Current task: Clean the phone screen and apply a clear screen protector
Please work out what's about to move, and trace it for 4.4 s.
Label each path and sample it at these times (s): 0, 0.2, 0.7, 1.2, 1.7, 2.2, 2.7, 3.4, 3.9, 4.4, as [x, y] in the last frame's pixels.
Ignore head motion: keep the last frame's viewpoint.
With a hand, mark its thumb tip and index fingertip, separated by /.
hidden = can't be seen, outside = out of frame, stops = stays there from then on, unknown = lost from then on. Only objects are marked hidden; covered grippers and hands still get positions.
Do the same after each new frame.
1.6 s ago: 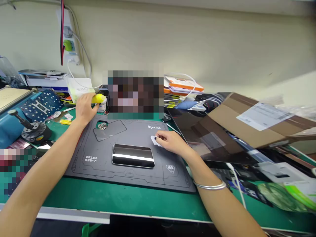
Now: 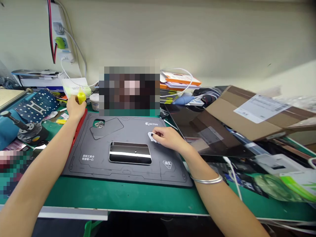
white cleaning wipe: [152, 137] [152, 136] [152, 137] [139, 154] [131, 148] [134, 156] [132, 151] [135, 145] [130, 143] [130, 150]
right hand: [155, 135]/[156, 139] [154, 135]/[155, 139] [154, 135]/[157, 139] [145, 152]/[140, 150] [132, 161]/[132, 154] [138, 151]/[130, 153] [137, 146]/[134, 151] [142, 140]/[141, 145] [139, 142]/[139, 147] [143, 149]/[144, 154]

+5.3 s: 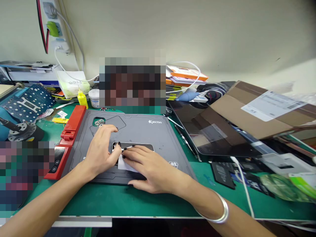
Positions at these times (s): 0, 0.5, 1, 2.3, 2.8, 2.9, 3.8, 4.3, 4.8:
white cleaning wipe: [126, 163] [115, 148] [114, 164] [120, 161] [118, 161] [120, 156] [116, 151] [123, 150] [127, 150]
left hand: [115, 142]/[119, 133] [113, 140]/[117, 131] [113, 140]/[117, 131] [115, 139]/[118, 131] [116, 139]/[117, 131] [116, 139]/[118, 131] [113, 167]/[116, 145] [114, 162]/[118, 140] [113, 164]/[120, 136]
right hand: [130, 180]/[125, 161] [118, 184]/[114, 151] [115, 194]/[110, 156] [121, 179]/[115, 158] [117, 195]/[111, 157] [117, 193]/[112, 156] [120, 211]/[113, 159] [119, 194]/[116, 150] [127, 185]/[123, 148]

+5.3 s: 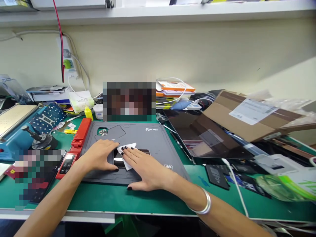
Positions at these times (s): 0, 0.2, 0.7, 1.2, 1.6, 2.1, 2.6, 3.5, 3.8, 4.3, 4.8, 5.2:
white cleaning wipe: [126, 155] [122, 158] [123, 157] [123, 157] [123, 158] [123, 159] [122, 159] [124, 157] [142, 152] [121, 153] [122, 155] [123, 156]
left hand: [115, 167]/[121, 147] [115, 167]/[120, 147] [116, 166]/[120, 146] [117, 167]/[120, 148] [118, 166]/[120, 149] [117, 165]/[120, 149] [124, 175]/[123, 146] [121, 172]/[122, 145] [118, 167]/[121, 145] [120, 171]/[123, 145] stops
right hand: [128, 191]/[122, 157] [125, 195]/[118, 160] stops

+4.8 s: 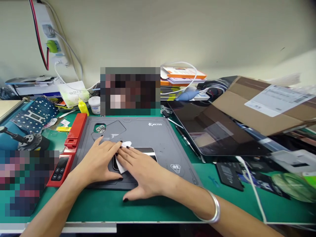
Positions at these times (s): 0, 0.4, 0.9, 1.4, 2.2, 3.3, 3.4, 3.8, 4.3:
white cleaning wipe: [122, 155] [123, 157] [121, 160] [142, 153] [149, 155] [148, 154] [148, 156] [145, 155] [148, 153]
right hand: [122, 205]/[114, 159] [126, 207]/[118, 160] [127, 212]/[119, 165] [127, 196]/[132, 156] [129, 188]/[141, 156] [130, 184]/[141, 155] [129, 185]/[139, 155] [126, 184]/[136, 155] [131, 179]/[141, 152]

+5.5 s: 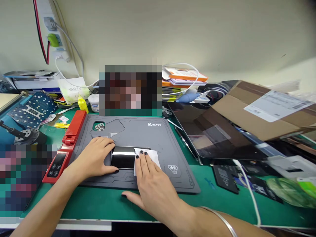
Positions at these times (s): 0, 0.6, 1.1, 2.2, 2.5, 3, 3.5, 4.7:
white cleaning wipe: [147, 159] [149, 156] [148, 159] [143, 152] [136, 154] [132, 153] [139, 148] [126, 146]
right hand: [121, 193]/[134, 158] [125, 185]/[138, 155] [123, 188]/[136, 156] [123, 183]/[133, 154] [122, 192]/[127, 158] [121, 194]/[124, 160] [124, 186]/[126, 154] [119, 200]/[114, 158]

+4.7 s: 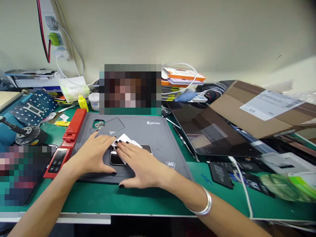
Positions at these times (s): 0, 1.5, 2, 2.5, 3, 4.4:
white cleaning wipe: [126, 144] [124, 150] [123, 149] [134, 144] [130, 151] [145, 155]
right hand: [118, 194]/[114, 154] [120, 197]/[116, 157] [120, 196]/[116, 156] [122, 186]/[122, 152] [121, 195]/[121, 156] [124, 185]/[135, 157]

